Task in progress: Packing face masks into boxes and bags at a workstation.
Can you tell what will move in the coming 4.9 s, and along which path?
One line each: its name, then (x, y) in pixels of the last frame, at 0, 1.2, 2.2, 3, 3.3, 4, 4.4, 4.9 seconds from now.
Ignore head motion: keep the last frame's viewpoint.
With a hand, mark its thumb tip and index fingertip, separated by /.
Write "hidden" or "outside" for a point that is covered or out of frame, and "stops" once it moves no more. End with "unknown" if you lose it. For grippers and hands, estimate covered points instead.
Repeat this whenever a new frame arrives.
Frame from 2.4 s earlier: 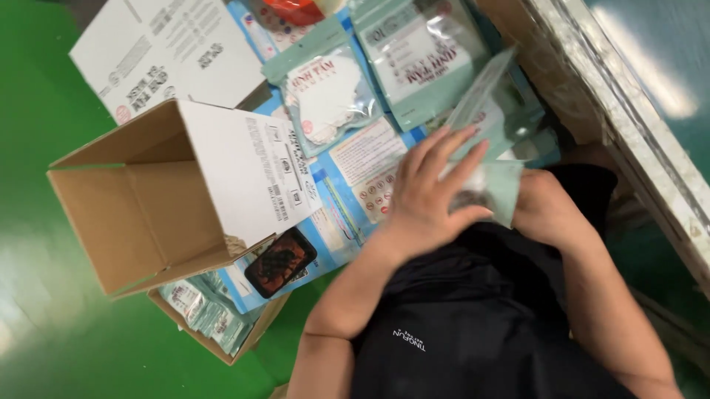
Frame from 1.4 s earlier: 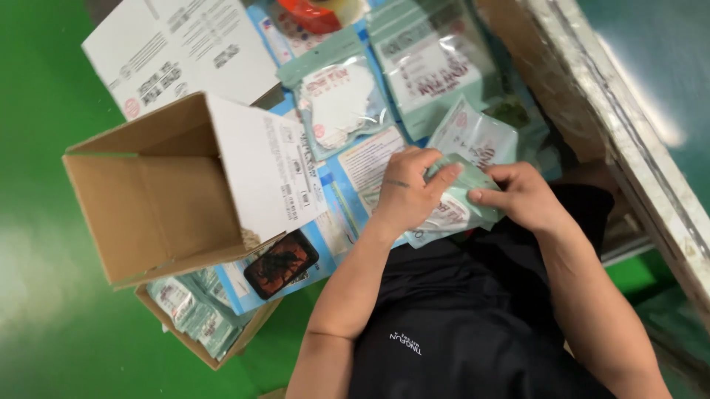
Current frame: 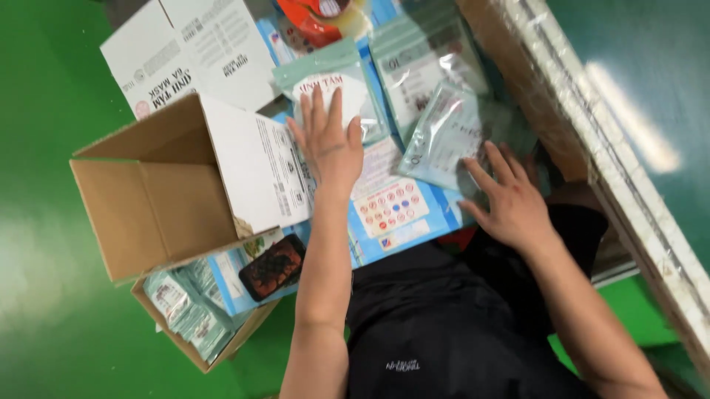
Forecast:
green zip pouch: (330, 100) (346, 97) stops
green zip pouch: (455, 139) (432, 79) (445, 71) (445, 71) (445, 71) (445, 71) (437, 49) (430, 51)
stack of white face masks: hidden hidden outside (499, 183) (469, 183) (483, 193) (457, 280) (448, 289)
left hand: (364, 125)/(344, 93) (434, 107)/(409, 91) (528, 2)/outside (449, 192)/(458, 163) (409, 228)/(371, 156) (465, 208)/(474, 147) (454, 82)/(460, 78) (443, 89)/(448, 85)
right hand: (464, 202)/(469, 159) (466, 245)/(466, 224) (468, 239)/(468, 225) (540, 234)/(510, 181) (471, 201)/(472, 178) (474, 201)/(476, 173) (461, 287)/(453, 264) (457, 297)/(449, 285)

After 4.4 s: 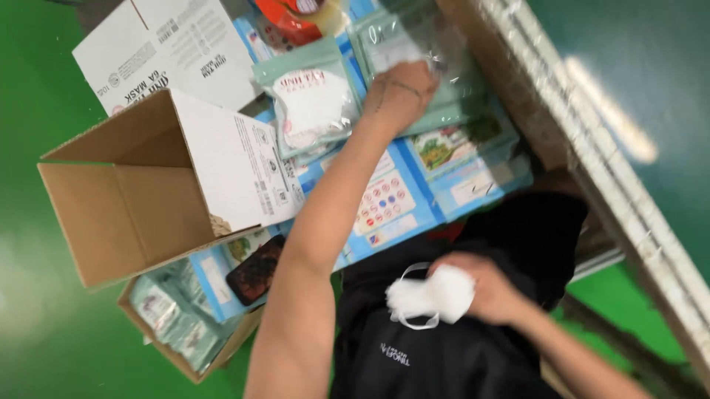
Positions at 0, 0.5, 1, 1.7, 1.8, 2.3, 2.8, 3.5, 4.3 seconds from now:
green zip pouch: (408, 58) (402, 59) (397, 211) (409, 194) (435, 197) (462, 225) (443, 233) (437, 250) (400, 229)
stack of white face masks: (433, 295) (426, 302) (458, 210) (503, 230) (492, 228) (471, 223) hidden hidden hidden
left hand: (430, 88)/(435, 84) (419, 95)/(424, 91) (438, 232)/(441, 196) (449, 214)/(448, 178) (469, 225)/(465, 176) (483, 252)/(491, 196) (445, 223)/(439, 207) (454, 252)/(439, 248) (402, 225)/(397, 222)
right hand: (446, 293)/(438, 270) (444, 302)/(435, 290) (451, 233)/(461, 206) (503, 229)/(510, 218) (490, 225)/(504, 212) (488, 240)/(490, 224) (490, 244)/(480, 230) (477, 266)/(483, 258) (456, 241)/(447, 213)

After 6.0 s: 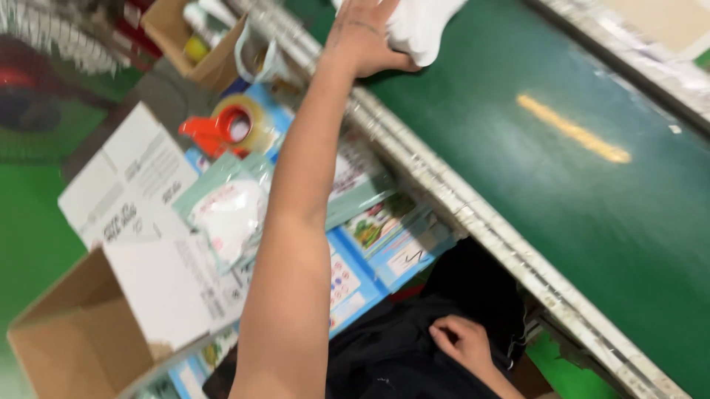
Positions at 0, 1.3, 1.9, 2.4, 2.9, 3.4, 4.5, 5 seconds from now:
green zip pouch: (349, 177) (349, 177) (348, 169) (342, 172) (407, 276) (371, 272) (405, 318) (379, 326)
stack of white face masks: (416, 22) (418, 275) (412, 384) (452, 343) (440, 248) (454, 291) hidden hidden
left hand: (412, 58)/outside (400, 291)/(396, 249) (385, 202)/(382, 199) (364, 205)/(364, 190) (406, 292)/(397, 264) (392, 293)/(380, 261) (424, 322)/(409, 288) (386, 316)/(375, 315)
right hand: (433, 329)/(437, 327) (424, 281)/(422, 267) (429, 392)/(416, 381) (466, 349)/(451, 331) (439, 275)/(442, 253) (457, 288)/(455, 279) (446, 314)/(439, 307) (420, 324)/(429, 320)

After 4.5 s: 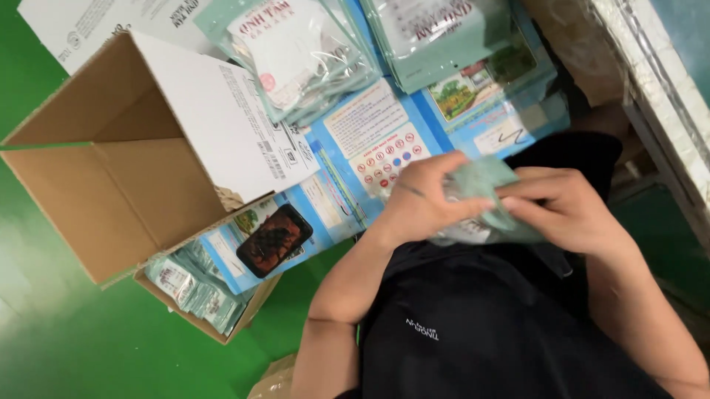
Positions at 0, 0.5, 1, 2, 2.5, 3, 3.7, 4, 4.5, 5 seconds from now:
open cardboard box: (155, 153) (155, 153) (155, 153) (102, 104) (114, 103) stops
green zip pouch: (479, 202) (445, 207) (421, 181) (274, 39) (285, 17) stops
green zip pouch: (438, 24) (438, 24) (438, 24) (438, 24) (438, 24) (438, 24) (438, 24) (438, 24) (413, 8) outside
stack of white face masks: hidden hidden hidden hidden outside outside (445, 162) (463, 169) (471, 234) (497, 190)
left hand: (487, 211)/(475, 171) (444, 198)/(428, 196) (408, 189)/(394, 188) (279, 196)/(244, 171) (477, 93)/(466, 21) outside (407, 212)/(346, 155) (457, 176)/(462, 112) (434, 68)/(438, 59) (427, 60)/(441, 22)
right hand: (508, 206)/(499, 198) (471, 213)/(481, 211) (468, 177)/(471, 170) (290, 59)/(248, 19) (499, 223)/(495, 215) (492, 208)/(491, 201) (455, 167)/(459, 133) (462, 161)/(462, 119) (484, 244)/(479, 232) (502, 201)/(501, 184)

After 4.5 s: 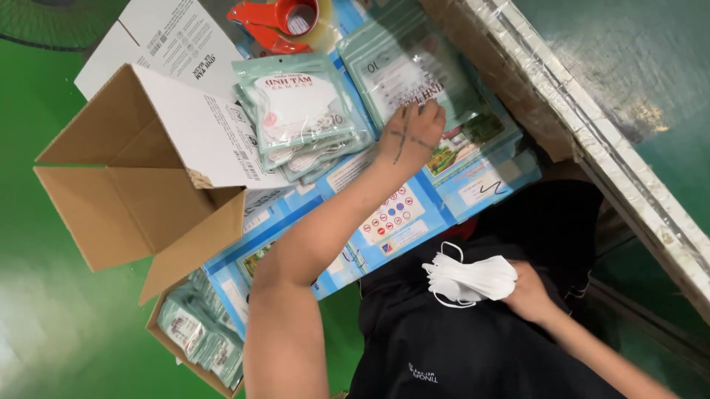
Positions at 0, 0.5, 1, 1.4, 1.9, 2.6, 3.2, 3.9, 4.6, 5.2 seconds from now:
green zip pouch: (294, 102) (294, 102) (294, 102) (294, 102) (294, 102) (294, 102) (294, 102) (294, 102) (294, 102) (292, 76)
green zip pouch: (408, 78) (415, 74) (433, 190) (452, 181) (441, 198) (475, 247) (471, 251) (59, 165) (154, 190) (154, 190)
stack of filled mask pouches: (307, 124) (307, 124) (307, 124) (307, 124) (307, 124) (307, 124) (307, 124) (307, 124) (307, 124) (303, 93)
stack of white face masks: (472, 277) (491, 235) (507, 180) (558, 246) (501, 202) hidden hidden hidden hidden hidden
left hand: (429, 125)/(432, 118) (420, 121)/(431, 91) (457, 212)/(459, 177) (466, 213)/(476, 190) (478, 223)/(473, 164) (474, 247)/(464, 220) (451, 255)/(440, 244) (56, 168)/(8, 170) (158, 159)/(155, 162) (357, 159)/(309, 127)
right hand: (486, 287)/(480, 275) (499, 245)/(497, 229) (498, 208)/(502, 190) (506, 216)/(516, 191) (491, 202)/(520, 185) (502, 261)/(491, 242) (495, 255)/(508, 257) (481, 224)/(456, 198) (473, 269)/(463, 262) (310, 84)/(324, 86)

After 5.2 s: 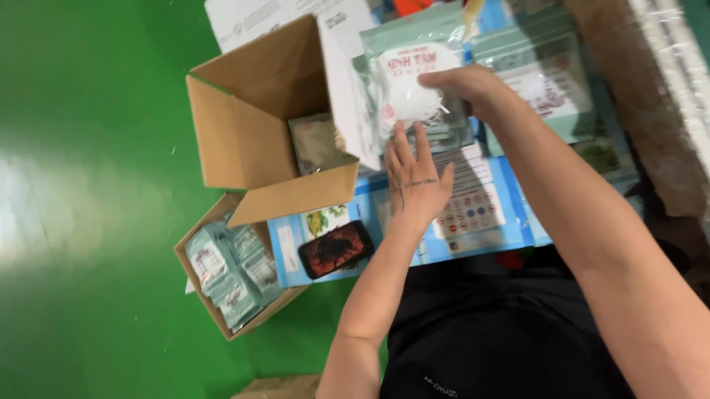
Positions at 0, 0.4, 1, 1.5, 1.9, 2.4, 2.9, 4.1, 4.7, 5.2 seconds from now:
green zip pouch: (416, 72) (452, 119) hidden hidden hidden hidden hidden hidden hidden hidden
green zip pouch: (538, 89) (538, 89) (538, 89) (538, 89) (538, 89) (538, 89) (538, 89) (538, 89) (538, 89) (545, 104)
stack of filled mask pouches: (419, 91) (452, 130) (623, 268) (189, 157) (321, 130) (303, 168) (324, 147) stops
stack of white face masks: hidden hidden hidden hidden hidden hidden hidden (514, 226) (528, 226) (494, 323)
left hand: (451, 167)/(415, 125) (469, 209)/(437, 158) (570, 313)/(539, 200) (296, 239)/(307, 167) (316, 127)/(321, 114) (309, 138)/(308, 128) (280, 201)/(279, 186) (494, 253)/(501, 207) (501, 241)/(532, 187) (544, 156)/(557, 145)
right hand: (426, 84)/(432, 90) (466, 137)/(472, 111) (592, 272)/(596, 240) (519, 289)/(520, 220) (524, 333)/(520, 292) (525, 331)/(518, 313) (521, 306)/(514, 297) (559, 254)/(547, 206) (514, 243)/(536, 196) (503, 332)/(501, 311)

